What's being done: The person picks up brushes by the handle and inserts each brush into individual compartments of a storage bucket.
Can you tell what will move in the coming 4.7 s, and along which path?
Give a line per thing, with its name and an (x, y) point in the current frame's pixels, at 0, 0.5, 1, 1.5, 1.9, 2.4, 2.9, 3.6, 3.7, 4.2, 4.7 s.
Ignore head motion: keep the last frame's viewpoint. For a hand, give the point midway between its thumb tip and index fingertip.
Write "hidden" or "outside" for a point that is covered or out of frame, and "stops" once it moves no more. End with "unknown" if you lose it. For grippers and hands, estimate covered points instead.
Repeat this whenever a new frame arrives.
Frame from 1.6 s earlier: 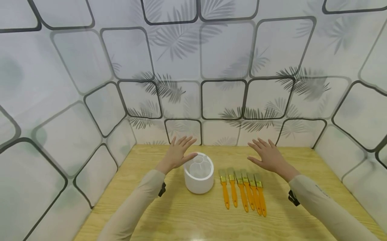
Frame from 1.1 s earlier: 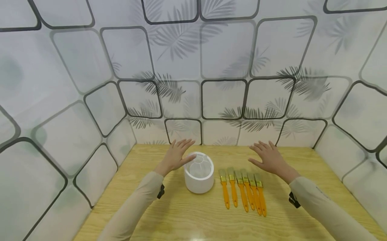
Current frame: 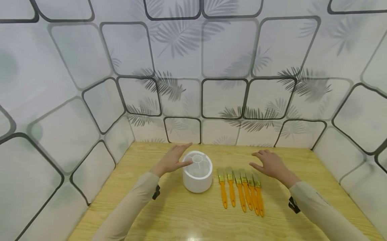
left hand: (192, 152) (191, 155) (190, 158) (190, 160) (188, 162) (188, 164) (188, 165) (187, 167) stops
right hand: (251, 159) (252, 164) (252, 167) (254, 168) (254, 169) (256, 168) (257, 172) (258, 178) (259, 178) (260, 181) (261, 183)

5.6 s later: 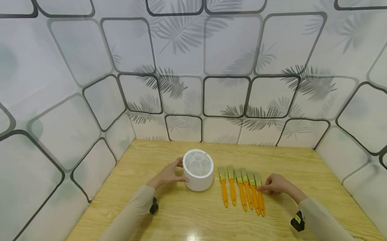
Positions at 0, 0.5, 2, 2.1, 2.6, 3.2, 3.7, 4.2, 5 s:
orange-handled paintbrush: (261, 194) (261, 194) (263, 194) (263, 193) (264, 193) (264, 193) (263, 191) (263, 189) (261, 186)
right hand: (262, 190) (262, 192) (261, 192) (262, 192) (263, 192) (263, 190) (261, 189) (261, 187) (258, 183)

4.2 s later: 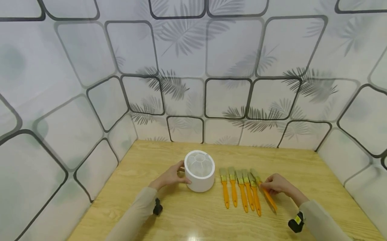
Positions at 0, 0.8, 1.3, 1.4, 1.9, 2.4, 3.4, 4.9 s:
orange-handled paintbrush: (264, 191) (262, 187) (259, 183) (258, 182) (256, 181) (252, 179) (245, 174) (236, 166)
right hand: (262, 188) (259, 185) (256, 181) (256, 181) (254, 180) (250, 177) (243, 170) (235, 164)

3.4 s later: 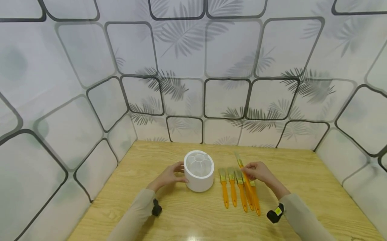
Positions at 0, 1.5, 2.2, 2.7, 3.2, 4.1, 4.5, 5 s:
orange-handled paintbrush: (244, 173) (236, 166) (232, 163) (230, 160) (229, 157) (226, 154) (226, 152) (223, 152)
right hand: (242, 170) (234, 164) (231, 161) (229, 159) (228, 156) (226, 154) (225, 152) (223, 151)

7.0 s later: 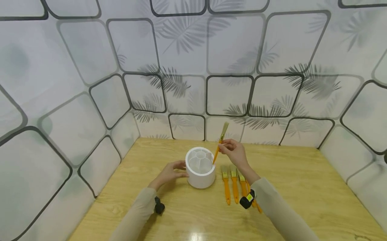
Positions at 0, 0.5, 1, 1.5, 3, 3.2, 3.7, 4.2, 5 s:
orange-handled paintbrush: (220, 143) (218, 143) (216, 143) (215, 144) (213, 150) (214, 150) (213, 152) stops
right hand: (219, 144) (217, 145) (215, 145) (213, 147) (213, 153) (212, 154) (212, 156) (216, 155) (219, 155)

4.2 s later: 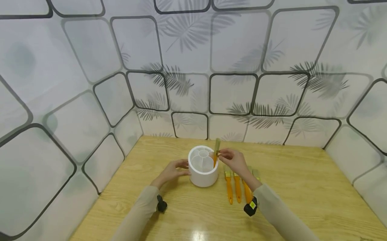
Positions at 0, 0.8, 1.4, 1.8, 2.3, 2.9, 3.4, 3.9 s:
right hand: (218, 155) (221, 155) (224, 155) (226, 155) (226, 156) (230, 156) (233, 157) (236, 158)

